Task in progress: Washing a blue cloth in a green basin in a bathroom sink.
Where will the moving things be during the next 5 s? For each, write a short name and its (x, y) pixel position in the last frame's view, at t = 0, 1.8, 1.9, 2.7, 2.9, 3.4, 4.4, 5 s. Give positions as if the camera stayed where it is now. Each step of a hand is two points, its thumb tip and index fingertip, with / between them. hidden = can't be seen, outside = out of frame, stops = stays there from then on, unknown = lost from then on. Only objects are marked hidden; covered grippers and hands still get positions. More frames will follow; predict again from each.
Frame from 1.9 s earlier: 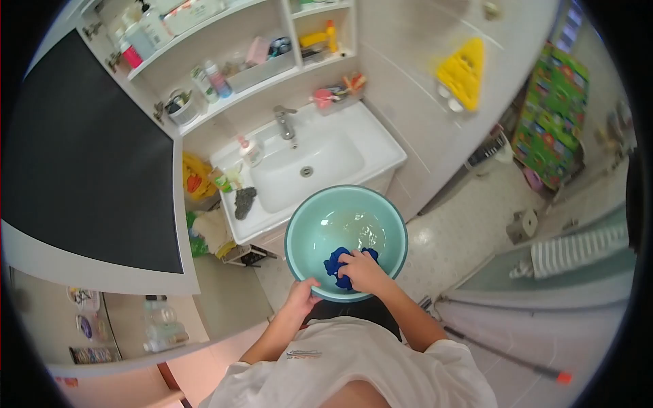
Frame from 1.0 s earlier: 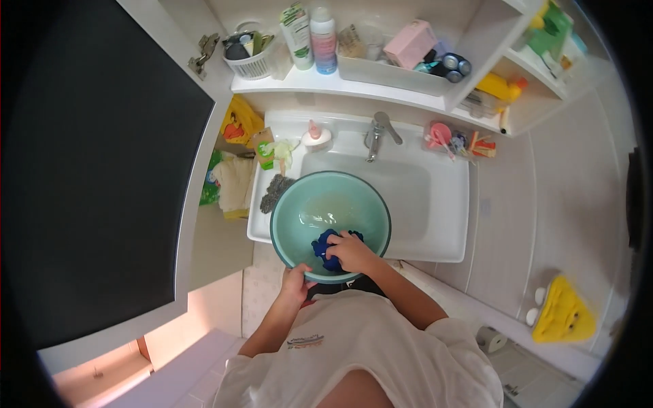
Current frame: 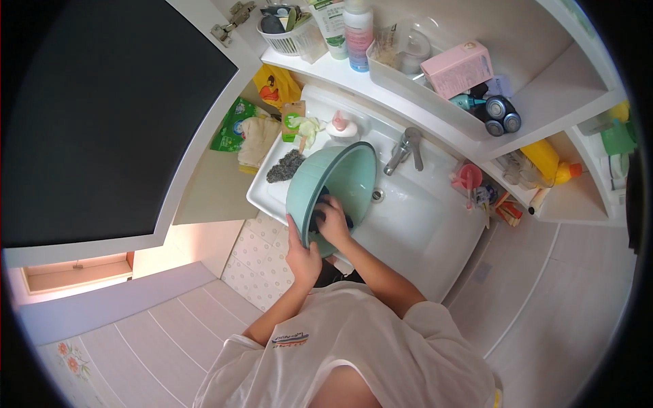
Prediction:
green plastic basin: (332, 198) (261, 203) (261, 202) (298, 214) (318, 221) (347, 221) (349, 206) (344, 205)
blue cloth: (324, 212) (376, 208) stops
left hand: (308, 242)/(285, 215) (244, 251)/(236, 239) (244, 251)/(236, 239) (271, 257)/(264, 238) (287, 257)/(282, 239) (312, 245)/(309, 233) (304, 214)/(318, 210) (307, 213)/(299, 196)
right hand: (319, 217)/(313, 209) (416, 145)/(419, 132) (416, 145)/(418, 132) (415, 143)/(416, 132) (414, 142)/(416, 132) (409, 150)/(416, 134) (411, 197)/(430, 173) (423, 152)/(417, 136)

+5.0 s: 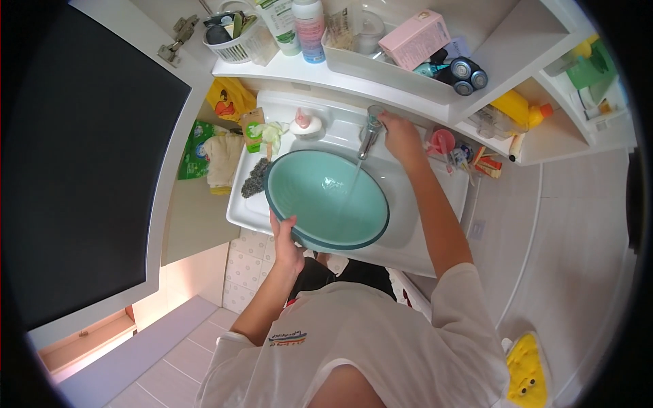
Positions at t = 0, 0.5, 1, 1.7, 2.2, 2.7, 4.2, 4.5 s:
green plastic basin: (326, 201) (341, 213) (351, 216) (306, 210) (300, 220) (303, 214) (266, 215) (259, 222)
left hand: (293, 218)/(279, 204) (290, 207)/(300, 210) (291, 199)/(317, 200) (273, 234)/(259, 219) (273, 240)/(249, 234) (291, 239)/(254, 223) (244, 259)/(222, 231) (229, 270)/(225, 255)
right hand: (389, 129)/(380, 116) (395, 210)/(397, 196) (391, 240)/(400, 224) (360, 211)/(350, 193) (381, 164)/(389, 138) (377, 160)/(381, 134) (328, 220)/(327, 201) (334, 202)/(328, 184)

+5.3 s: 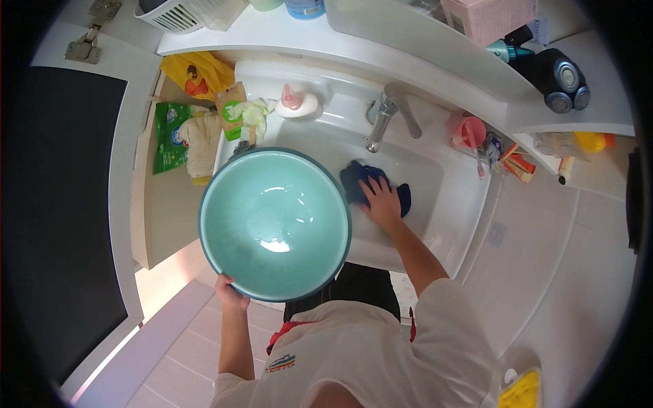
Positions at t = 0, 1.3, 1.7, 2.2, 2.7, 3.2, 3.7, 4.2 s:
green plastic basin: (274, 224) (281, 222) (281, 223) (282, 224) (384, 233) (450, 243) (452, 243) (411, 240)
blue cloth: (372, 188) (393, 197) (381, 209) (374, 186) (372, 189) stops
left hand: (231, 275)/(237, 257) (230, 265)/(238, 248) (231, 265)/(239, 249) (232, 269)/(239, 251) (314, 246)/(326, 230) (394, 220)/(400, 215) (399, 220)/(401, 214) (351, 251)/(353, 230)
right hand: (363, 204)/(362, 181) (369, 189)/(379, 189) (369, 223)/(375, 195) (358, 183)/(369, 180) (453, 254)/(443, 236) (445, 283)/(458, 275) (452, 279)/(466, 272) (426, 277)/(440, 262)

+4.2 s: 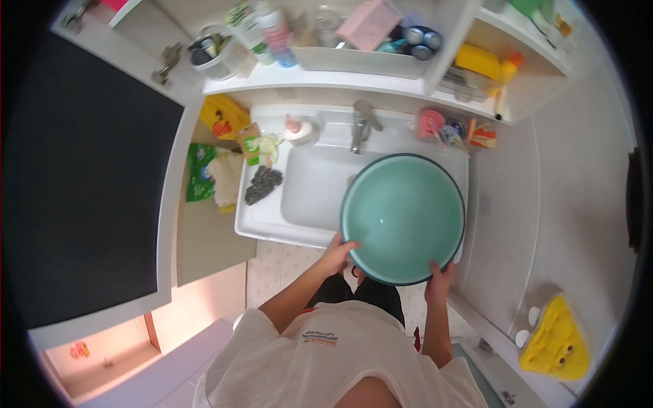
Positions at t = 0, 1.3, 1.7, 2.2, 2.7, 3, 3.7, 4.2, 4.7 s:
green plastic basin: (402, 219) (238, 145) stops
blue cloth: (366, 197) (366, 197) (366, 197) (366, 197) (367, 198) (363, 195) (355, 184) (356, 179) (353, 179)
left hand: (355, 243)/(356, 228) (220, 179)/(231, 177) (227, 183)/(229, 179) (213, 197)/(216, 193) (334, 216)/(342, 212) (359, 203)/(361, 206) (314, 190)/(314, 188) (328, 193)/(333, 193) (339, 181)/(348, 186)
right hand: (431, 260)/(442, 247) (276, 169)/(290, 156) (270, 171)/(286, 158) (316, 194)/(326, 179) (381, 205)/(387, 203) (367, 203)/(370, 203) (413, 192)/(414, 193) (404, 177)/(407, 173) (360, 191)/(362, 179)

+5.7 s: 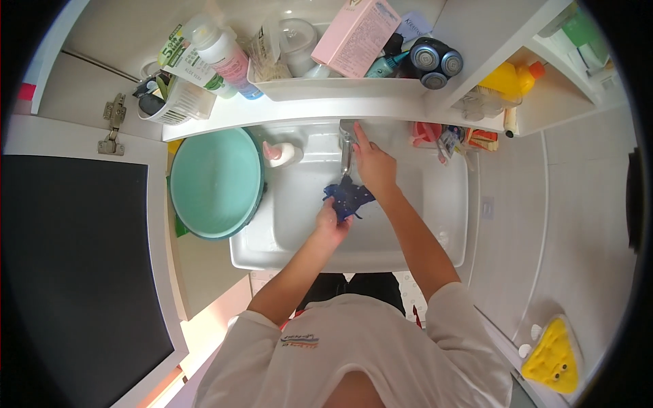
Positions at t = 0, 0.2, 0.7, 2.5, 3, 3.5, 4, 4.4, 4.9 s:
blue cloth: (348, 199) (348, 198) (351, 198) (347, 202) (335, 202) (344, 193) (341, 205) (341, 208) (332, 195)
left hand: (333, 196)/(340, 195) (331, 191)/(338, 193) (331, 189)/(336, 191) (324, 193)/(335, 193) (316, 190)/(331, 186) (348, 193)/(342, 194) (335, 180)/(332, 185) (347, 183)/(342, 188) (355, 196)/(349, 189)
right hand: (356, 146)/(357, 126) (354, 142)/(355, 122) (353, 141)/(352, 122) (341, 197)/(343, 179) (347, 194)/(346, 184) (360, 181)/(347, 180) (352, 187)/(347, 189) stops

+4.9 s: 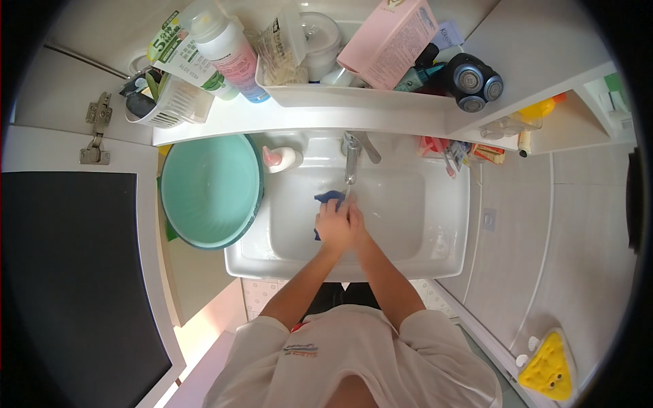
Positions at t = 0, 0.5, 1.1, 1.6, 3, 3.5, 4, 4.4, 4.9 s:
blue cloth: (329, 204) (333, 196) (343, 208) (334, 200) (335, 218) (340, 220) (341, 201) (346, 202) (338, 216)
left hand: (352, 204)/(346, 196) (350, 203)/(346, 199) (324, 200)/(327, 200) (343, 196)/(337, 192) (326, 186)/(329, 189) (340, 190)/(336, 192) (316, 199)/(331, 193) (330, 189)/(332, 189) (326, 199)/(334, 208)
right hand: (347, 194)/(337, 195) (354, 193)/(339, 194) (353, 204)/(348, 197) (349, 190)/(339, 190) (346, 195)/(341, 200) (347, 197)/(342, 197) (355, 200)/(349, 191) (355, 189)/(350, 183) (344, 197)/(349, 200)

